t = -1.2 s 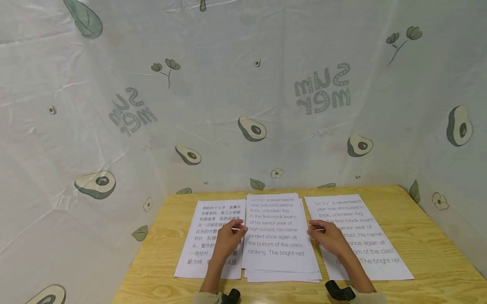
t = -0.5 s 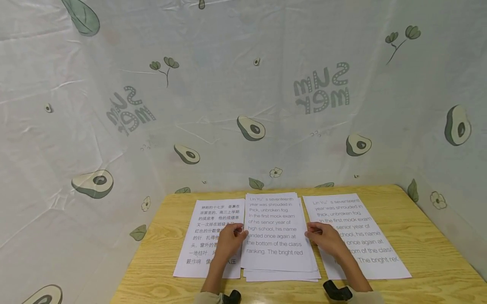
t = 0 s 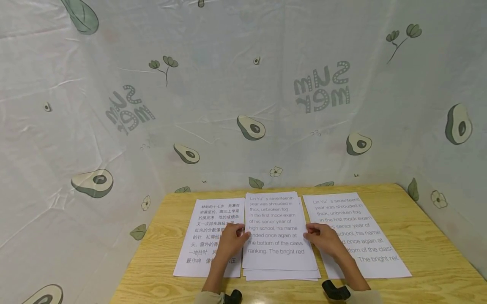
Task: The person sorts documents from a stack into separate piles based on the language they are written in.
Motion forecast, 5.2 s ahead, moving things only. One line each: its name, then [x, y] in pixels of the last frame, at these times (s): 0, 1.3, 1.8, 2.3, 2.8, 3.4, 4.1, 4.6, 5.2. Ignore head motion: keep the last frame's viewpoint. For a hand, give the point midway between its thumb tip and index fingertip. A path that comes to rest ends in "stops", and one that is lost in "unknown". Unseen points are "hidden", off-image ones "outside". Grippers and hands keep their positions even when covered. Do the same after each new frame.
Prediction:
white sheet with English text: [277, 229] [278, 228] [279, 222] [278, 216] [278, 215] [287, 218] [319, 227] [336, 227] [347, 228]
left hand: [252, 230] [256, 230] [254, 226] [254, 223] [254, 221] [262, 225] [292, 231] [309, 229] [322, 230]
right hand: [310, 230] [309, 228] [312, 223] [313, 220] [313, 220] [322, 219] [356, 227] [374, 229] [387, 229]

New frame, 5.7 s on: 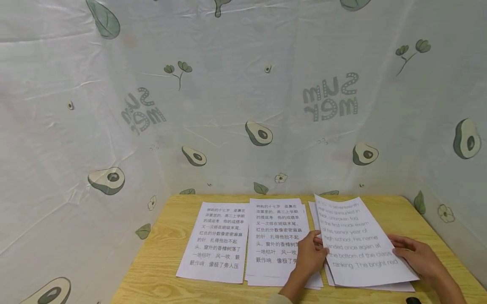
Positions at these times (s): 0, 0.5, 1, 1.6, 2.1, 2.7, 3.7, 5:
left hand: [330, 239] [331, 239] [307, 227] [271, 228] [258, 227] [251, 226] [254, 231] [259, 232]
right hand: [394, 243] [393, 244] [392, 240] [363, 232] [336, 232] [321, 233] [317, 237] [309, 238]

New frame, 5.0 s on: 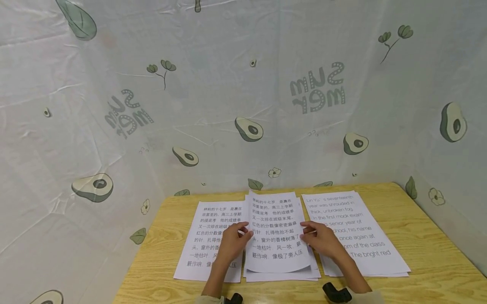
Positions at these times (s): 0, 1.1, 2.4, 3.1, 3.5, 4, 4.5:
white sheet with Chinese text: [275, 231] [278, 223] [242, 230] [220, 232] [212, 235] stops
left hand: [256, 228] [254, 228] [217, 234] [194, 236] [188, 239] [186, 237] [195, 230]
right hand: [305, 231] [312, 227] [275, 235] [253, 238] [245, 240] [243, 240] [256, 236]

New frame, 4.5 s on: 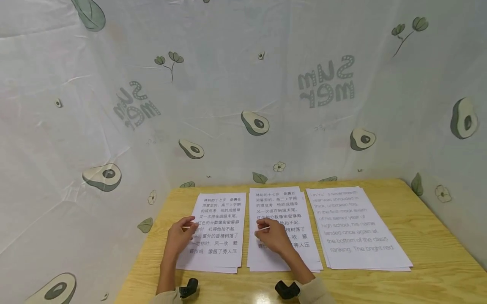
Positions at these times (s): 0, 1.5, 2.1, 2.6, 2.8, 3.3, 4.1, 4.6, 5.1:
white sheet with Chinese text: [279, 224] [279, 224] [279, 224] [280, 224] [280, 224] [280, 223] [281, 215] [281, 213] [271, 215]
left hand: [201, 221] [253, 216] [255, 220] [257, 224] [257, 223] [258, 219] [257, 219] [256, 218] [247, 220]
right hand: [260, 228] [317, 222] [316, 224] [314, 226] [314, 227] [312, 223] [314, 221] [314, 220] [305, 222]

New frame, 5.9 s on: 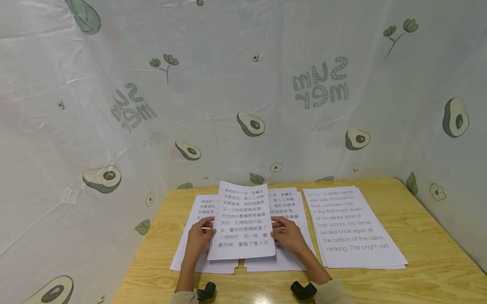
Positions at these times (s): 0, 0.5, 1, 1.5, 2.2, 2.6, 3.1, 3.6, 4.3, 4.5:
white sheet with Chinese text: [243, 220] [227, 222] [219, 220] [218, 223] [217, 224] stops
left hand: [219, 224] [203, 226] [195, 227] [194, 228] [193, 228] [191, 226] [203, 220] [228, 215] [253, 215] [254, 216]
right hand: [275, 226] [259, 228] [250, 228] [249, 230] [248, 231] [247, 230] [258, 224] [290, 219] [316, 220] [317, 220]

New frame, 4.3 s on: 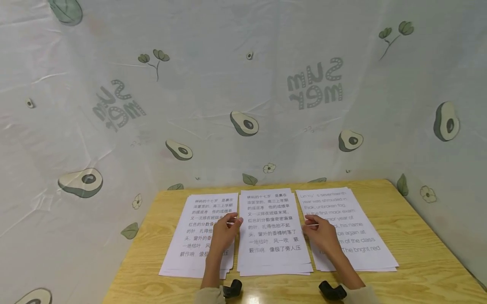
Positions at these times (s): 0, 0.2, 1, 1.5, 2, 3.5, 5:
right hand: [308, 222] [310, 222] [305, 225] [304, 226] [303, 226] [300, 226] [297, 223]

